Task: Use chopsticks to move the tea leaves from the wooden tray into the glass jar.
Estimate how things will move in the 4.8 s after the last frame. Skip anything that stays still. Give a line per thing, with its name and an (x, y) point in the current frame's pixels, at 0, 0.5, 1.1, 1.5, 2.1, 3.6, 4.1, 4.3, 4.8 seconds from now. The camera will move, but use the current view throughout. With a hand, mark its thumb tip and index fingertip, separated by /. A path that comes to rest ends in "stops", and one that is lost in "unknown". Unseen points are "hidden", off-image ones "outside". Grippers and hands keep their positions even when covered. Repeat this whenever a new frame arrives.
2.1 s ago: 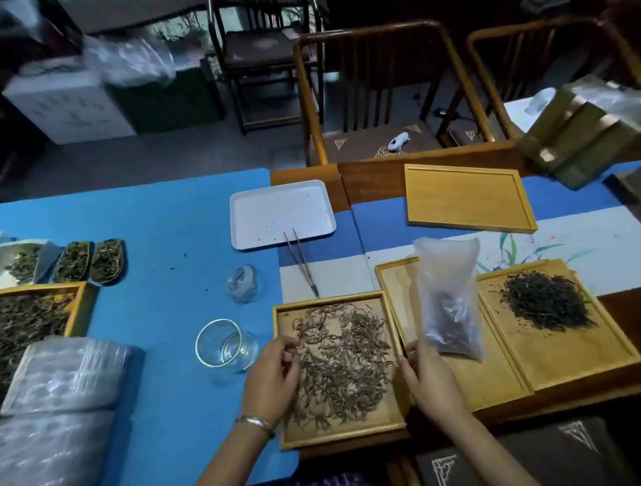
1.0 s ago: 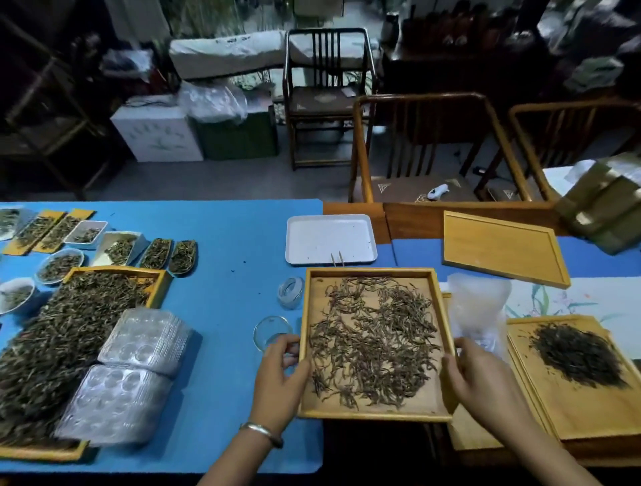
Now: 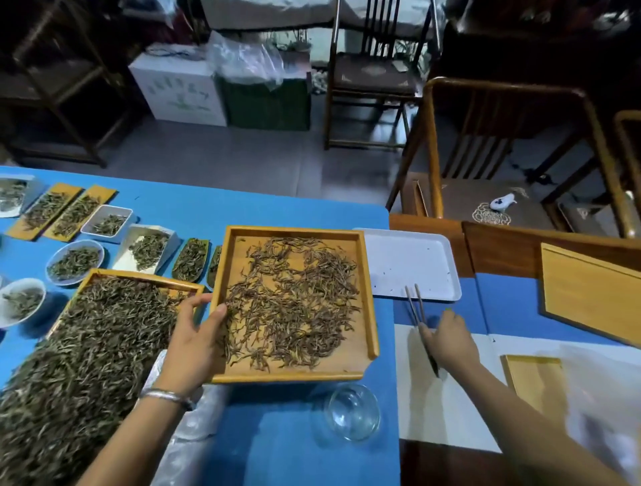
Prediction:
square wooden tray with notched corner: (294, 304) (296, 321) (286, 342) (282, 344) (275, 342) (282, 335) stops
wooden chopstick-like tongs: (423, 329) (429, 319) (354, 392) (371, 403) (388, 437) (369, 415) (405, 408) (371, 357) (369, 404)
batch of brown tea leaves: (292, 302) (296, 319) (284, 342) (282, 350) (275, 350) (284, 345) (292, 346) (293, 351) (294, 354)
left hand: (225, 306)/(219, 296) (224, 323)/(217, 313) (211, 353)/(201, 340) (207, 353)/(198, 344) (201, 352)/(191, 343) (208, 347)/(198, 332) stops
right hand: (421, 324)/(440, 325) (428, 340)/(431, 332) (371, 433)/(375, 410) (387, 439)/(385, 407) (409, 478)/(403, 440) (394, 464)/(395, 436) (410, 438)/(413, 411) (384, 389)/(385, 364) (383, 447)/(384, 405)

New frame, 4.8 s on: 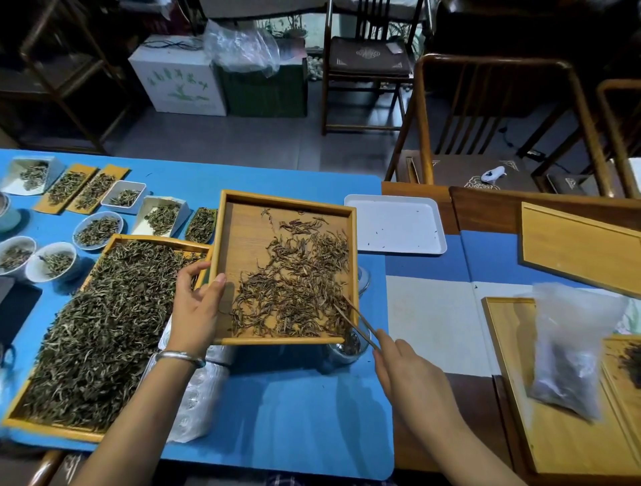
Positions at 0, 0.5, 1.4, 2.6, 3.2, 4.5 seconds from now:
wooden chopstick-like tongs: (362, 325) (376, 333) (364, 337) (340, 325) (370, 337) (371, 310)
batch of brown tea leaves: (296, 281) (300, 282) (307, 295) (311, 294) (318, 296) (316, 297)
left hand: (223, 278)/(211, 263) (225, 276)/(214, 262) (226, 273)/(214, 262) (230, 272)/(220, 259) (230, 265)/(219, 253) (230, 263)/(219, 250)
right hand: (371, 349)/(373, 321) (389, 365)/(393, 338) (394, 375)/(388, 345) (362, 351)/(359, 324) (396, 364)/(388, 338) (421, 348)/(397, 315)

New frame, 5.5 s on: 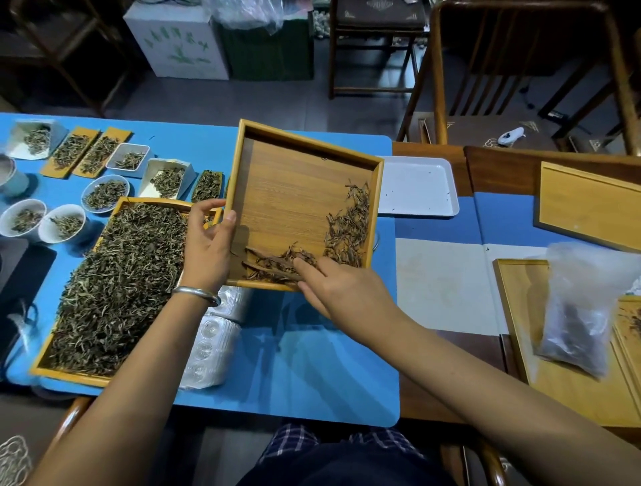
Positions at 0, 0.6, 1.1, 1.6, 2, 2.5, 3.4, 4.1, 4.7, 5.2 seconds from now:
wooden chopstick-like tongs: (282, 269) (292, 275) (354, 288) (277, 265) (321, 278) (335, 251) (382, 295) (403, 218) (384, 249) (378, 294)
batch of brown tea leaves: (335, 246) (333, 247) (347, 252) (352, 232) (352, 235) (352, 247) (355, 241) (356, 249) (351, 262) (354, 284)
right hand: (300, 278)/(295, 256) (318, 294)/(309, 269) (383, 308)/(376, 285) (290, 272)/(281, 251) (336, 286)/(325, 265) (342, 261)/(335, 238) (434, 318)/(407, 293) (421, 242)/(423, 220) (406, 276)/(405, 254) (410, 327)/(404, 301)

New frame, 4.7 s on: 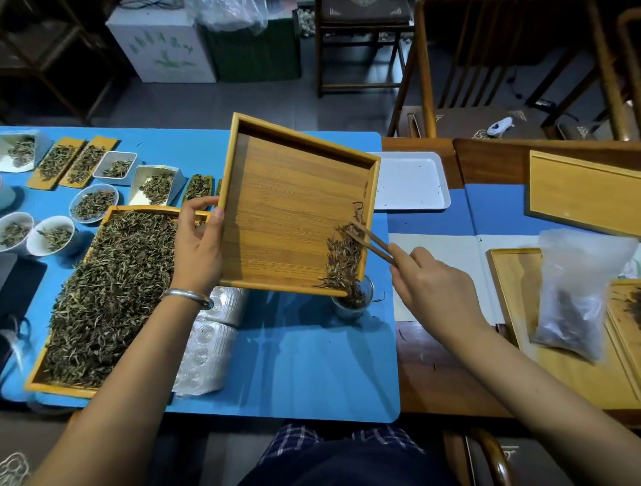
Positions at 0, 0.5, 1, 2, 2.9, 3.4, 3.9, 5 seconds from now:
square wooden tray with notched corner: (296, 206) (298, 206) (300, 206) (300, 206) (302, 207) (300, 207) (301, 206) (299, 221)
wooden chopstick-like tongs: (377, 246) (373, 291) (344, 282) (375, 190) (363, 289) (369, 240) (363, 295) (388, 225)
batch of brown tea leaves: (344, 261) (347, 281) (349, 299) stops
left hand: (220, 205)/(219, 200) (220, 205)/(219, 200) (222, 204)/(220, 199) (223, 204)/(221, 199) (223, 204)/(223, 199) (223, 205)/(222, 200) (224, 205)/(224, 200) (220, 221)/(214, 217)
right hand: (400, 271)/(398, 250) (406, 322)/(398, 297) (369, 306)/(365, 281) (395, 210)/(393, 213) (385, 313)/(376, 321) (380, 263)/(375, 268) (380, 319)/(375, 326) (389, 229)/(387, 255)

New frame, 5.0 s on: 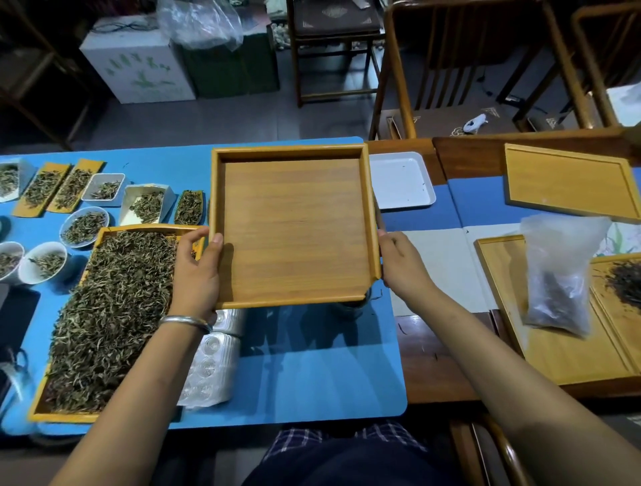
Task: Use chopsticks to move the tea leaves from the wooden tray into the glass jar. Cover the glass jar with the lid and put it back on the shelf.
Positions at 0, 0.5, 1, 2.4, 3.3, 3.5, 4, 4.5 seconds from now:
square wooden tray with notched corner: (294, 225) (303, 234) (441, 260) (438, 323) stops
wooden chopstick-like tongs: (380, 222) (387, 219) (539, 261) (502, 310) (495, 309) (507, 298) (406, 282) (358, 280)
clear glass jar: (351, 307) (351, 307) (351, 307) (351, 307) (351, 307) (351, 307) (352, 291) (317, 278)
batch of brown tea leaves: (350, 297) (350, 297) (350, 297) (350, 297) (350, 297) (350, 297) (352, 294) (315, 280)
left hand: (218, 232)/(211, 228) (230, 237)/(225, 234) (368, 248)/(361, 244) (386, 330)/(383, 330) (386, 332)/(376, 326) (364, 330)/(338, 320) (375, 307)/(351, 273) (332, 293)/(316, 255)
right hand: (380, 226)/(381, 252) (382, 232)/(379, 255) (534, 278)/(510, 298) (503, 322)/(506, 336) (500, 322)/(506, 332) (510, 312)/(516, 323) (417, 297)/(415, 297) (371, 285)/(375, 281)

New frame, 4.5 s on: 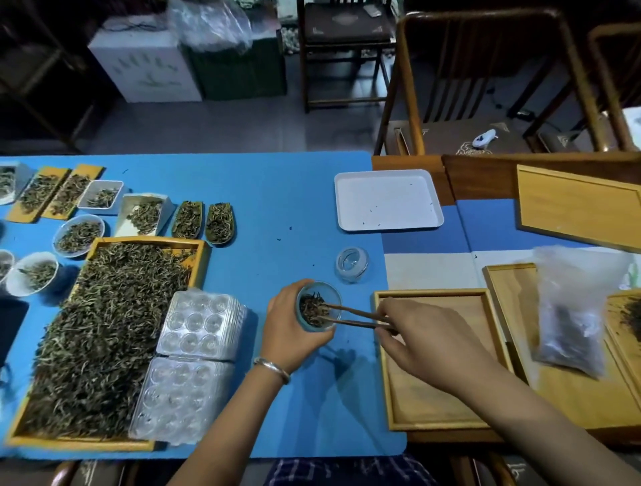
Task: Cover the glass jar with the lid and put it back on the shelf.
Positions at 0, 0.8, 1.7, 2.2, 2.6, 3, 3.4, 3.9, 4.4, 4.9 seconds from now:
wooden chopstick-like tongs: (361, 318) (362, 314) (352, 311) (354, 313) (394, 296) (468, 296) (441, 299) (443, 312) stops
clear glass jar: (317, 308) (339, 306) (335, 304) (338, 308) (352, 295) (370, 289) (353, 303) (336, 298) (312, 300) (311, 302)
batch of brown tea leaves: (314, 310) (335, 306) (331, 305) (334, 310) (349, 299) (368, 293) (352, 307) (336, 303) (313, 304) (313, 306)
left hand: (333, 325)/(317, 284) (356, 326)/(340, 282) (351, 325)/(334, 281) (355, 332)/(339, 286) (370, 317)/(356, 276) (391, 309)/(368, 269) (374, 324)/(351, 286) (357, 317)/(333, 283) (335, 314)/(309, 284) (333, 316)/(308, 283)
right hand: (375, 325)/(379, 320) (384, 312)/(390, 311) (376, 309)/(376, 309) (376, 315)/(373, 310) (415, 305)/(420, 301) (484, 320)/(484, 317) (447, 319)/(451, 314) (420, 279)/(437, 265) (347, 281)/(361, 248) (332, 280)/(345, 249)

